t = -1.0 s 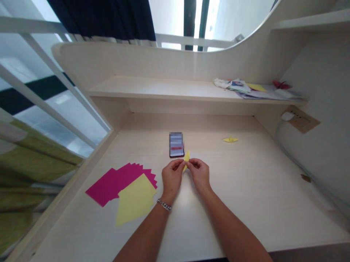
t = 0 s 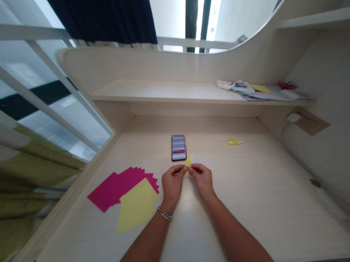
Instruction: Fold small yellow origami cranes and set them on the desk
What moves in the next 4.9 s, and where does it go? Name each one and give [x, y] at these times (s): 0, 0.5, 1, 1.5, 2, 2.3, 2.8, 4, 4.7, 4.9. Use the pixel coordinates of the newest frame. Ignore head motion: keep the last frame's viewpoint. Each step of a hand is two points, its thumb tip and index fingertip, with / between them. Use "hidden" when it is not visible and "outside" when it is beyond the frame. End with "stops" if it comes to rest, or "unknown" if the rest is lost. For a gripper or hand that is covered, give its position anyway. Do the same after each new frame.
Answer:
left hand: [186, 168]/[185, 167] [185, 169]/[183, 167] [186, 169]/[184, 168] [186, 169]/[184, 167] [186, 169]/[185, 168] [187, 170]/[186, 167] [189, 173]/[192, 168] [188, 172]/[188, 167] [186, 171]/[186, 168] [186, 171]/[185, 167]

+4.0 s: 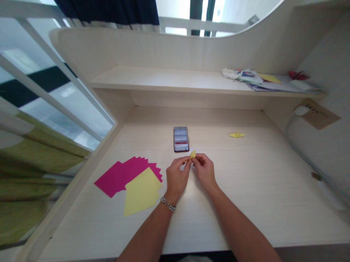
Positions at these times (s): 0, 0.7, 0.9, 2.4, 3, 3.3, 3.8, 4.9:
small folded yellow origami paper: [192, 156] [190, 160] [190, 160] [191, 161] [194, 163] stops
left hand: [190, 163]/[191, 158] [188, 161]/[188, 159] [188, 161]/[187, 157] [192, 163]/[191, 163] [195, 165]/[195, 165] stops
right hand: [193, 159]/[192, 157] [192, 162]/[191, 159] [192, 162]/[191, 160] [195, 163]/[196, 155] [195, 161]/[198, 154] [195, 161]/[198, 154] [197, 158]/[197, 154] [197, 157]/[199, 151]

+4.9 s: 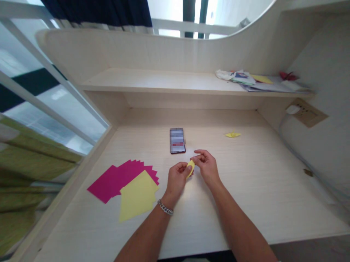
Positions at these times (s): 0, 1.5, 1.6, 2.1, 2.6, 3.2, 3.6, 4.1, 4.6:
left hand: [194, 167]/[192, 168] [189, 165]/[186, 161] [188, 164]/[185, 161] [188, 167]/[186, 163] [188, 169]/[188, 166] [187, 167]/[187, 165] [188, 167]/[186, 164] [186, 164]/[181, 160] [186, 164]/[184, 158]
right hand: [193, 159]/[195, 153] [190, 161]/[191, 158] [190, 162]/[191, 159] [190, 166]/[192, 162] [192, 169]/[190, 166] [190, 169]/[190, 166] [190, 168]/[192, 164] [189, 163]/[191, 161] [188, 163]/[186, 162]

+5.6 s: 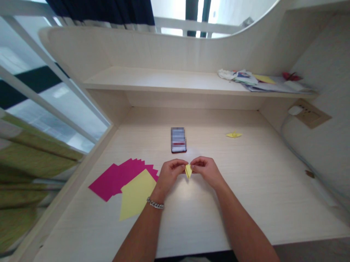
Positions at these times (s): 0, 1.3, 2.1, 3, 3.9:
small folded yellow origami paper: [189, 170] [186, 172] [189, 164] [188, 163] [186, 158]
right hand: [191, 168]/[191, 165] [189, 168]/[191, 165] [192, 162]/[194, 161] [192, 160]/[192, 160] [189, 164]/[187, 160]

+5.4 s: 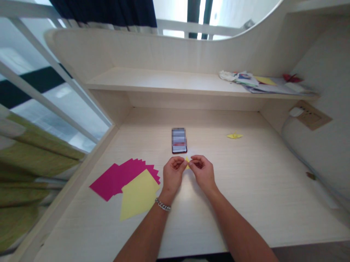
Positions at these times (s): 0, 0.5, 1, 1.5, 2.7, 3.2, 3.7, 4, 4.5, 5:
small folded yellow origami paper: [187, 164] [192, 170] [191, 166] [187, 169] [189, 167] [189, 171] [188, 171] [188, 169] stops
left hand: [187, 162]/[184, 161] [192, 166]/[189, 164] [191, 166]/[185, 163] [189, 164]/[188, 164] [189, 165]/[189, 162] [189, 170]/[189, 164] [189, 168]/[188, 163] [188, 166]/[186, 161] [189, 167]/[187, 161] [188, 165]/[183, 159]
right hand: [190, 163]/[191, 158] [192, 162]/[192, 164] [190, 163]/[192, 158] [187, 169]/[188, 168] [190, 165]/[189, 162] [190, 168]/[191, 166] [191, 168]/[191, 168] [191, 167]/[189, 168] [192, 168]/[190, 169] [191, 166]/[189, 165]

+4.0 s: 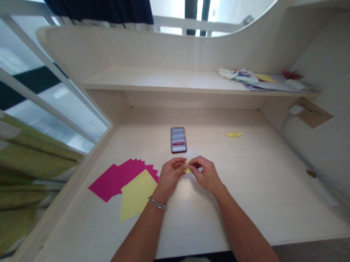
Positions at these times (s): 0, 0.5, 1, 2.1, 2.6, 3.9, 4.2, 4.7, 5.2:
left hand: [188, 166]/[186, 161] [189, 167]/[186, 160] [187, 164]/[182, 159] [188, 166]/[186, 161] [191, 167]/[191, 167] [187, 163]/[187, 163] [184, 162]/[184, 162] [186, 162]/[182, 157] [186, 163]/[184, 159]
right hand: [191, 167]/[189, 167] [192, 168]/[190, 168] [191, 166]/[188, 165] [192, 163]/[190, 165] [190, 167]/[190, 168] [189, 164]/[189, 166] [190, 162]/[189, 164] [194, 162]/[193, 158] [193, 161]/[193, 161]

